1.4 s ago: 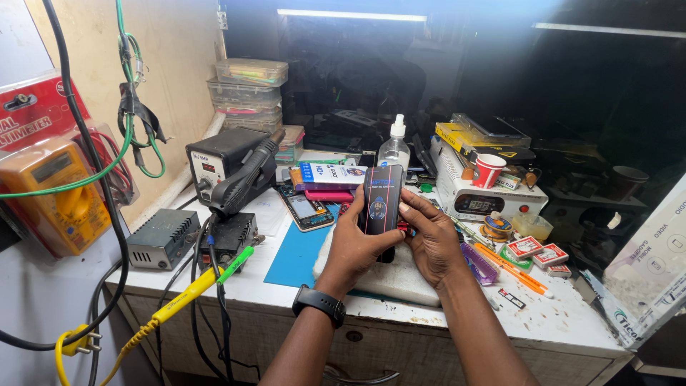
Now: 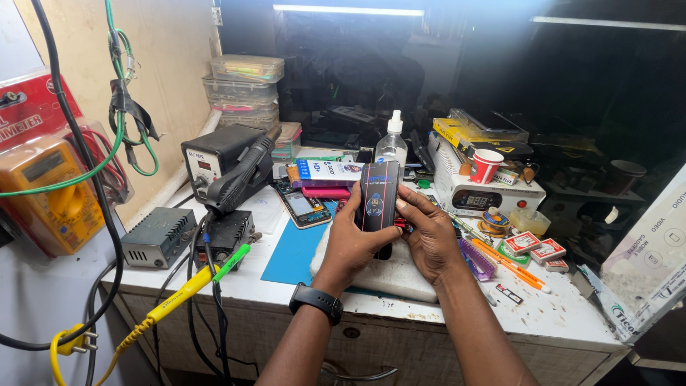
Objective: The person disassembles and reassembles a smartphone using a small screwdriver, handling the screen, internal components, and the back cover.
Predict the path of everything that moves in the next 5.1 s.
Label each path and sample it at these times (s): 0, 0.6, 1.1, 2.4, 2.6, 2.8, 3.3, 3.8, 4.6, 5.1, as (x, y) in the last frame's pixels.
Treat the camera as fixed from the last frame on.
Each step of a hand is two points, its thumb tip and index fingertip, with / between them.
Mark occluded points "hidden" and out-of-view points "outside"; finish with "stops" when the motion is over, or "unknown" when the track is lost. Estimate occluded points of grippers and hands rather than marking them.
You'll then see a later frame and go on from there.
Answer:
black smartphone: (378, 202) (378, 202) (377, 202) (398, 208) (407, 212) (418, 206) (414, 213) (404, 216) stops
pink rubber band: (384, 196) (384, 196) (383, 196) hidden hidden (425, 208) (419, 213) (412, 218) stops
left hand: (397, 232)/(368, 181) (396, 232)/(365, 182) (397, 232)/(366, 181) (414, 252)/(341, 187) (371, 345)/(337, 304) outside outside (317, 300)/(319, 301) (365, 290)/(365, 287) (377, 298)/(376, 290)
right hand: (402, 205)/(397, 189) (402, 205)/(396, 190) (402, 205)/(395, 189) (401, 196)/(394, 201) (412, 199)/(408, 193) (419, 197)/(419, 192) (418, 201)/(415, 196) (410, 204)/(404, 202) (406, 206)/(398, 208) (431, 198)/(406, 200)

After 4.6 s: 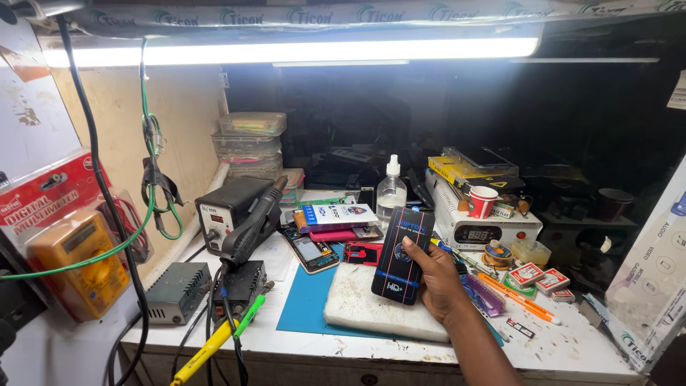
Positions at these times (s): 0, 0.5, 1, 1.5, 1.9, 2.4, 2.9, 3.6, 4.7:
black smartphone: (403, 255) (402, 250) (417, 248) (411, 249) (407, 249) (402, 249) (398, 252) stops
pink rubber band: (414, 257) (411, 253) (427, 251) (423, 249) (417, 249) (413, 249) (408, 252) stops
short black cable: hidden hidden hidden (353, 312) (331, 307) (303, 301) stops
left hand: (374, 328)/(374, 325) (387, 336)/(385, 328) (391, 327)/(388, 315) (347, 254)/(344, 249) (344, 203)/(325, 193) (367, 219)/(382, 251) (381, 224)/(404, 241) (401, 239)/(406, 238) (399, 241)/(403, 241)
right hand: (407, 241)/(400, 243) (430, 231)/(407, 234) (449, 232)/(410, 226) (443, 224)/(396, 228) (436, 223)/(390, 230) (429, 224)/(389, 234) (423, 228)/(392, 232) (426, 224)/(393, 229) (420, 224)/(390, 230)

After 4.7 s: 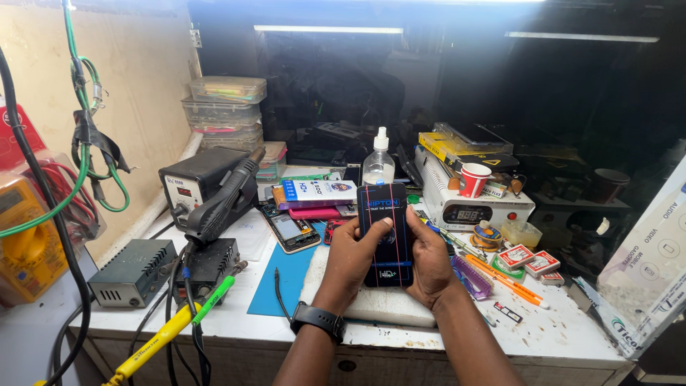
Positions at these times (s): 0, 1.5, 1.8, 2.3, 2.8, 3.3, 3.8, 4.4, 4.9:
black smartphone: (385, 235) (371, 233) (353, 227) (353, 221) (370, 231) (359, 237) (362, 236) (357, 227) (346, 245)
pink rubber band: (397, 235) (382, 230) (362, 223) (357, 217) (373, 227) (367, 234) (369, 232) (365, 228) (358, 236)
left hand: (389, 224)/(393, 223) (363, 206)/(377, 215) (331, 204)/(355, 204) (298, 200)/(354, 194) (318, 200)/(371, 195) (336, 204)/(371, 208) (341, 207)/(374, 210) (334, 203)/(371, 206) (301, 218)/(353, 211)
right hand: (412, 206)/(379, 211) (414, 209)/(379, 211) (388, 245)/(390, 227) (380, 270)/(367, 235) (416, 257)/(402, 247) (391, 278)/(386, 261) (388, 271)/(388, 269) (387, 275)/(384, 281) (395, 295)/(401, 293)

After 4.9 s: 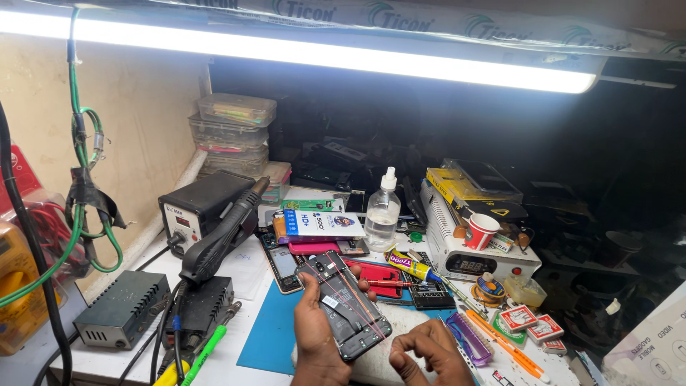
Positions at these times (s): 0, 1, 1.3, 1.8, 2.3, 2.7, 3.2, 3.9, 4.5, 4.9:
black smartphone: (344, 305) (378, 327) (381, 331) (334, 286) (333, 293) (332, 296) (327, 297) stops
red phone back cover: (375, 279) (375, 279) (375, 279) (375, 279) (375, 279) (375, 279) (355, 268) (359, 264) (435, 244) (428, 271)
pink rubber band: (357, 296) (389, 289) (401, 294) (382, 292) hidden hidden hidden hidden hidden hidden
left hand: (300, 271)/(354, 267) (354, 291)/(404, 306) (351, 302)/(407, 311) (299, 255)/(352, 260) (297, 266)/(347, 265) (297, 267)/(347, 268) (290, 272)/(341, 267) (284, 273)/(331, 265) (290, 274)/(338, 271) (290, 274)/(337, 272)
right hand: (389, 356)/(396, 352) (381, 246)/(387, 251) (401, 235)/(401, 240) (396, 266)/(401, 266) (410, 274)/(409, 266) (398, 269)/(403, 263) (388, 291)/(388, 278) (397, 261)/(390, 258) (463, 230)/(402, 244) (458, 246)/(388, 271)

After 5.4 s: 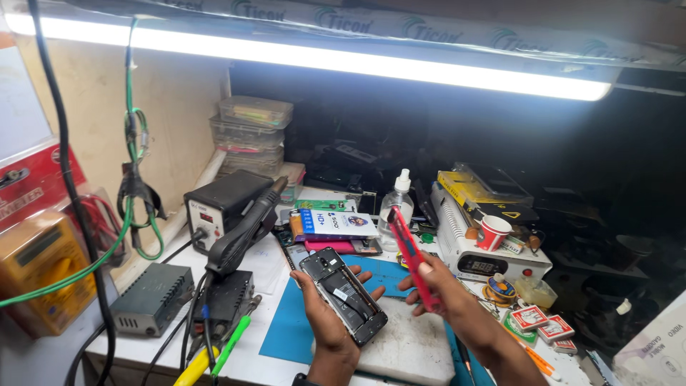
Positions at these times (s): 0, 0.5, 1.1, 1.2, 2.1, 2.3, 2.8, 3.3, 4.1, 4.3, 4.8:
black smartphone: (343, 296) (336, 297) (339, 293) (340, 297) (348, 294) (348, 295) (345, 295) (344, 295) (353, 295) stops
red phone back cover: (414, 259) (335, 288) (338, 287) (338, 292) (348, 294) (348, 295) (346, 294) (344, 294) (353, 294) stops
left hand: (293, 274)/(341, 261) (281, 287)/(345, 263) (295, 277)/(354, 266) (316, 268)/(354, 264) (337, 269)/(357, 259) (337, 269)/(360, 260) (289, 276)/(340, 253) (320, 268)/(349, 258) (346, 282)/(366, 262) (352, 283)/(371, 262) (352, 277)/(373, 265)
right hand: (433, 261)/(410, 268) (338, 312)/(350, 269) (339, 313)/(347, 276) (343, 315)/(348, 283) (389, 309)/(388, 336) (386, 308)/(382, 335) (359, 344)/(370, 295) (357, 344)/(368, 299) (394, 297)/(394, 315) (381, 233)/(372, 241) (372, 248)/(368, 237)

